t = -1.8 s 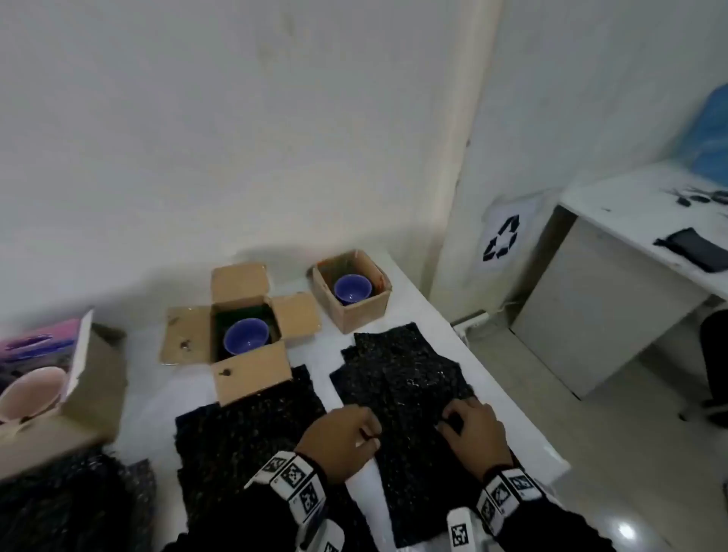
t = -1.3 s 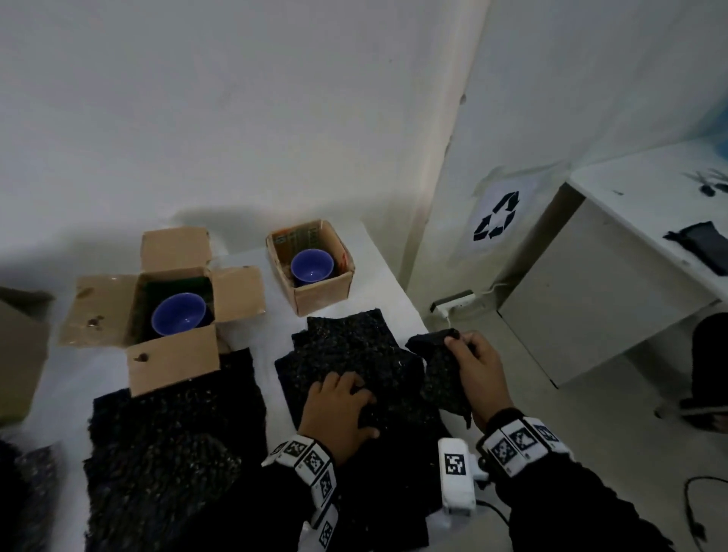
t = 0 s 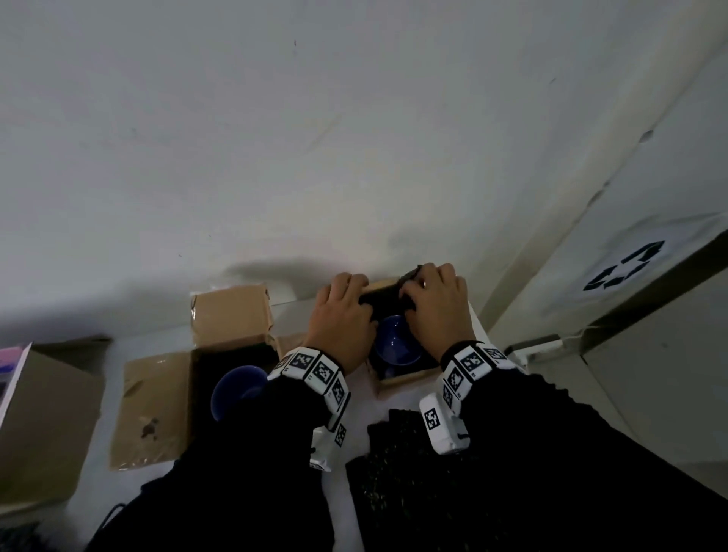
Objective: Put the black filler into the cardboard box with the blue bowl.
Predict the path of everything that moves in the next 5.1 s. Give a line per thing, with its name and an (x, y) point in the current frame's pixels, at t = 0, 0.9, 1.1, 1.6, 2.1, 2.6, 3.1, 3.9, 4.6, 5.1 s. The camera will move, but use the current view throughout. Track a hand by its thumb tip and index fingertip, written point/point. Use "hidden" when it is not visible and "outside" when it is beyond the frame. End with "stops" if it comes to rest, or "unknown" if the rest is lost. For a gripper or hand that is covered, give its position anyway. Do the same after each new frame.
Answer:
black bubble wrap sheet: (415, 472) (415, 472) (425, 487) (437, 501) (462, 472) (426, 403) (384, 376) (387, 386) (392, 357) (391, 362)
left hand: (374, 329)/(364, 319) (387, 353)/(379, 339) (398, 411)/(392, 399) (433, 546)/(416, 507) (425, 491)/(414, 503) (345, 419)/(377, 403) (366, 404)/(359, 384) (372, 400)/(370, 396) (371, 353)/(390, 342) (382, 388)/(383, 370)
right hand: (413, 311)/(407, 299) (422, 356)/(420, 339) (433, 482)/(445, 456) (472, 529)/(491, 517) (536, 456)/(533, 469) (503, 402)/(524, 386) (433, 366)/(433, 352) (434, 363)/(429, 361) (426, 357)/(421, 351) (412, 369)/(409, 363)

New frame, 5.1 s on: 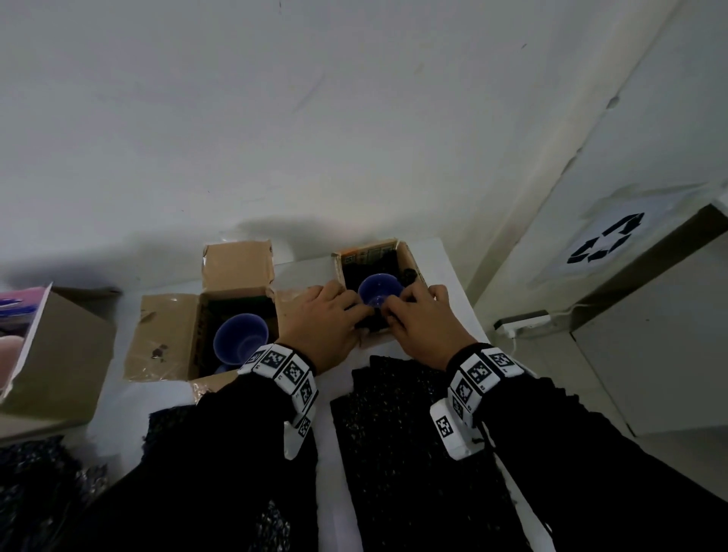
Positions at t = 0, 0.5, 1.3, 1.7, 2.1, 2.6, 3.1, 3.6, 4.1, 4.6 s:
left hand: (363, 332)/(364, 318) (385, 322)/(383, 315) (360, 337)/(365, 333) (360, 343)/(368, 333) (356, 343)/(368, 331) (351, 343)/(358, 316) (354, 337)/(355, 328) (349, 341)/(349, 322) (349, 338)/(358, 331) (353, 347)/(367, 338)
right hand: (390, 317)/(389, 313) (402, 313)/(417, 312) (412, 329)/(405, 325) (409, 326)/(414, 324) (405, 303)/(414, 299) (398, 304)/(402, 297) (381, 337)/(376, 328) (377, 335)/(365, 316) (380, 337)/(381, 334) (383, 341)/(387, 340)

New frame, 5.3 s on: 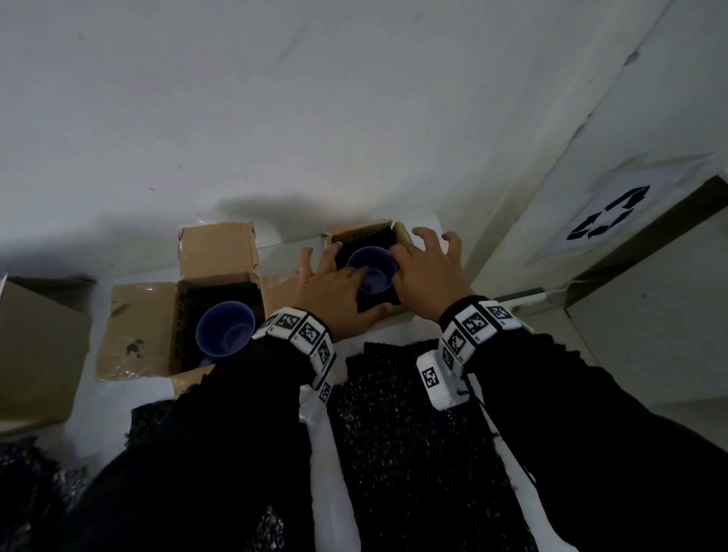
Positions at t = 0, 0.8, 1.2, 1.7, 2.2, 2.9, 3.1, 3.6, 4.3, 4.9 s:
black bubble wrap sheet: (398, 407) (398, 407) (398, 407) (406, 429) (418, 442) (412, 395) (411, 356) (369, 270) (352, 295) (359, 298)
left hand: (393, 302)/(368, 270) (363, 279)/(357, 253) (365, 281)/(355, 271) (382, 405)/(382, 385) (391, 460)/(390, 415) (380, 376)/(364, 373) (356, 345)/(363, 330) (355, 320)/(354, 300) (360, 330)/(352, 307) (338, 289)/(342, 287)
right hand: (400, 271)/(397, 260) (382, 252)/(383, 257) (402, 268)/(398, 263) (409, 451)/(440, 411) (438, 434)/(433, 428) (428, 397)/(422, 387) (425, 341)/(435, 348) (375, 241)/(380, 231) (353, 268)/(343, 262) (365, 283)/(345, 276)

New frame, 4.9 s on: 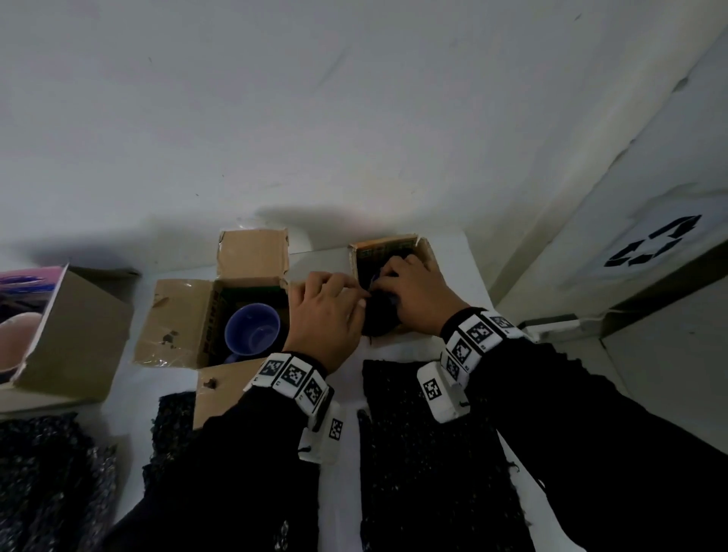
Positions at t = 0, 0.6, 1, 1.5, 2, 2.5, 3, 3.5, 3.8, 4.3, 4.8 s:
left hand: (360, 300)/(365, 298) (350, 306)/(371, 289) (349, 310)/(375, 292) (355, 309)/(369, 302) (377, 339)/(371, 316) (369, 338)/(369, 331) (375, 342)/(367, 334) (363, 344)/(367, 332) (364, 342)/(371, 317) (386, 393)/(384, 361) (426, 470)/(369, 376)
right hand: (388, 296)/(369, 287) (407, 317)/(388, 305) (389, 314)/(389, 299) (388, 318)/(372, 312) (388, 327)/(385, 322) (404, 338)/(388, 331) (402, 327)/(390, 323) (382, 289)/(374, 262) (385, 290)/(381, 271) (436, 424)/(440, 402) (447, 424)/(469, 426)

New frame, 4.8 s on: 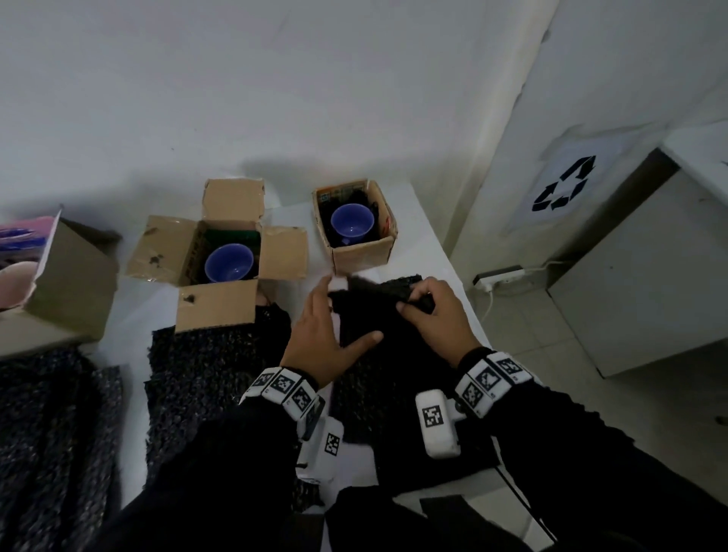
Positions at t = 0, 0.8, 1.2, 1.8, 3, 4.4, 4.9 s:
black bubble wrap sheet: (398, 353) (399, 295) (397, 299) (360, 285) (364, 231) stops
left hand: (379, 332)/(332, 276) (384, 311)/(384, 307) (382, 339)/(371, 330) (347, 262)/(347, 267) (355, 237)/(360, 228) (353, 244)/(361, 245) (352, 242)/(359, 247)
right hand: (396, 306)/(411, 303) (408, 270)/(404, 267) (386, 262)/(395, 254) (364, 288)/(361, 287) (382, 219)/(372, 201) (384, 190)/(378, 193) (383, 200)/(370, 194)

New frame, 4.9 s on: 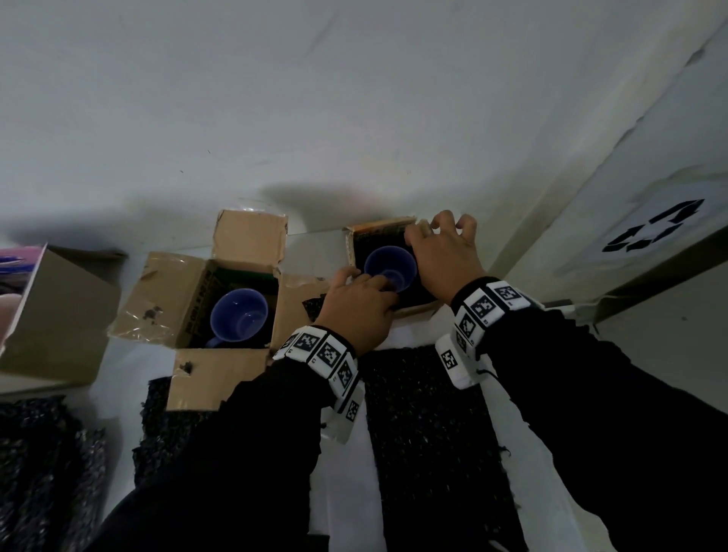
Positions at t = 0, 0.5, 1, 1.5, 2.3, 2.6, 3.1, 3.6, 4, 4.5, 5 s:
black bubble wrap sheet: (438, 450) (438, 450) (438, 450) (438, 450) (438, 450) (438, 450) (438, 450) (424, 418) (426, 416) (402, 325) (392, 231)
left hand: (389, 305)/(395, 304) (379, 305)/(359, 255) (401, 304)/(386, 312) (393, 319)/(385, 315) (374, 329)/(381, 318) (365, 328)/(379, 318) (367, 342)/(388, 307) (406, 451)/(398, 404) (402, 481)/(399, 414) (347, 368)/(332, 331) (325, 242)/(306, 224)
right hand: (432, 251)/(416, 239) (426, 268)/(436, 254) (413, 297)/(414, 293) (406, 307)/(418, 304) (407, 280)/(425, 276) (403, 269)/(423, 260) (415, 292)/(420, 273) (437, 432)/(464, 383) (455, 430)/(459, 407) (422, 406)/(426, 371) (446, 243)/(460, 236)

